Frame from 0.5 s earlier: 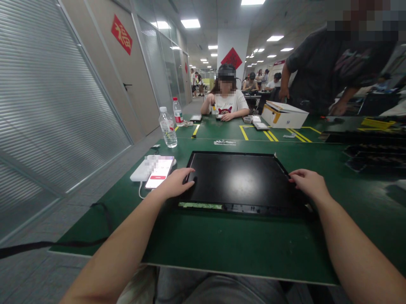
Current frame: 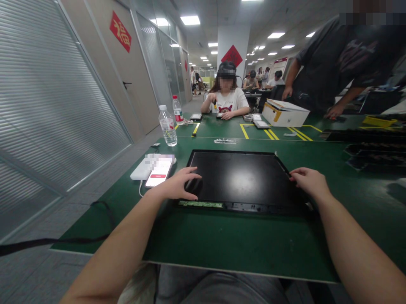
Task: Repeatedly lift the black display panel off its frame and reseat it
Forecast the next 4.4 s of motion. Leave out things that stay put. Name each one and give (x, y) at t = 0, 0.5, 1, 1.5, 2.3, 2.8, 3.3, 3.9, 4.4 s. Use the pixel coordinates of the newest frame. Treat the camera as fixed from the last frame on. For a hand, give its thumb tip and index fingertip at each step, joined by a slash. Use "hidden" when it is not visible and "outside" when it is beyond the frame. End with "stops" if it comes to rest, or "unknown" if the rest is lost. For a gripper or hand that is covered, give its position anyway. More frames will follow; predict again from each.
left hand: (195, 199)/(201, 179) (196, 199)/(204, 187) (196, 198)/(204, 183) (195, 199)/(204, 184) (190, 176)/(189, 168) (184, 175)/(186, 172) (183, 174)/(190, 169) (189, 169)/(188, 163) (194, 171)/(185, 160)

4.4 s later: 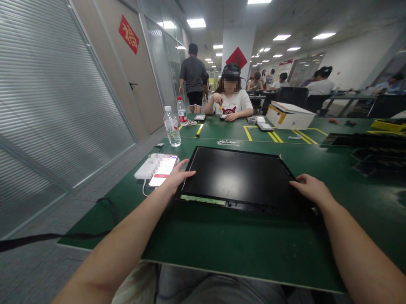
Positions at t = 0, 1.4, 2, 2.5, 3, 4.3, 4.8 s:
black display panel: (240, 176) (238, 175) (238, 173) (238, 167) (245, 161) (325, 159) (326, 163)
left hand: (197, 171)/(188, 161) (198, 176)/(195, 166) (197, 171)/(194, 160) (196, 167)/(195, 152) (194, 165)/(191, 151) (207, 188)/(206, 176) (207, 189)/(206, 177)
right hand: (289, 181)/(294, 183) (293, 182)/(291, 181) (291, 182)/(291, 182) (290, 175)/(289, 177) (308, 164)/(304, 161) (351, 173)/(363, 175) (353, 176)/(365, 179)

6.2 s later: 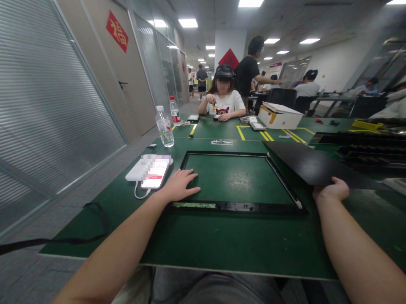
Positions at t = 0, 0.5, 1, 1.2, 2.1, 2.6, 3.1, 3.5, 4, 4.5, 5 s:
black display panel: (310, 161) (311, 161) (306, 158) (286, 153) (245, 165) (226, 164) (224, 165) (226, 168) (227, 168) (230, 171) (230, 172)
left hand: (200, 188)/(198, 176) (200, 188)/(198, 175) (197, 180)/(197, 172) (194, 174)/(194, 168) (184, 163)/(192, 156) (171, 159)/(177, 149) (175, 163)/(180, 152) (183, 164)/(182, 157) (183, 166)/(181, 159) (187, 168)/(185, 161) (189, 170)/(186, 164)
right hand: (327, 176)/(332, 178) (327, 177)/(333, 176) (325, 173)/(332, 171) (321, 169)/(325, 165) (303, 167)/(296, 161) (283, 168)/(275, 168) (288, 168)/(281, 166) (286, 167)/(281, 167) (285, 167)/(280, 167) (287, 167)/(283, 168) (282, 169)/(280, 172)

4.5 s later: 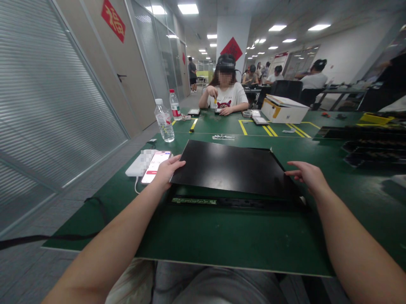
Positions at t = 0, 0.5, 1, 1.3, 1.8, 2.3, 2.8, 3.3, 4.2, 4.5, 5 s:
left hand: (187, 163)/(186, 156) (189, 165)/(186, 159) (189, 167)/(185, 162) (189, 168)/(184, 162) (189, 168)/(184, 162) (190, 166)/(184, 162) (187, 165)/(184, 163) (186, 163)/(184, 161) (186, 169)/(185, 169) stops
right hand: (290, 163)/(286, 164) (285, 165)/(283, 167) (284, 166)/(282, 168) (283, 167)/(282, 169) (284, 169)/(282, 170) (285, 173)/(282, 173) (290, 182)/(279, 173) stops

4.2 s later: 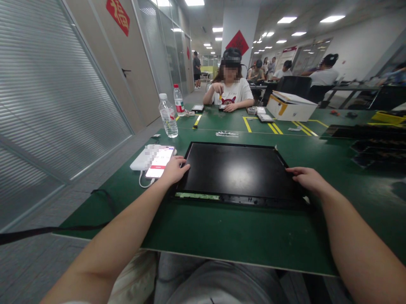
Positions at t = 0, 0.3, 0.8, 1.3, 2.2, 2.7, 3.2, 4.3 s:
left hand: (189, 165)/(188, 165) (189, 166)/(188, 166) (189, 166)/(188, 165) (190, 166)/(189, 165) (192, 191)/(201, 172) (191, 190)/(201, 175) (191, 190)/(200, 178) (182, 171)/(194, 168)

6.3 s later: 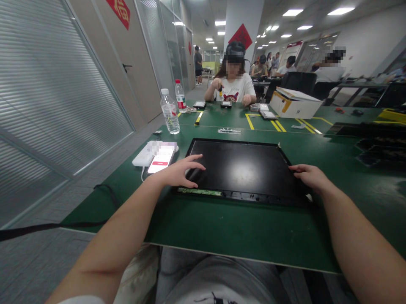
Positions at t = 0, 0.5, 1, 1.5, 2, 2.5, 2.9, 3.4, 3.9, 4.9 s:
left hand: (196, 187)/(204, 171) (196, 187)/(203, 172) (197, 187)/(202, 170) (197, 188)/(202, 169) (195, 187)/(202, 169) (195, 186)/(201, 173) (196, 186)/(199, 173) (189, 165)/(192, 160) (188, 165)/(193, 163) (186, 164)/(191, 162)

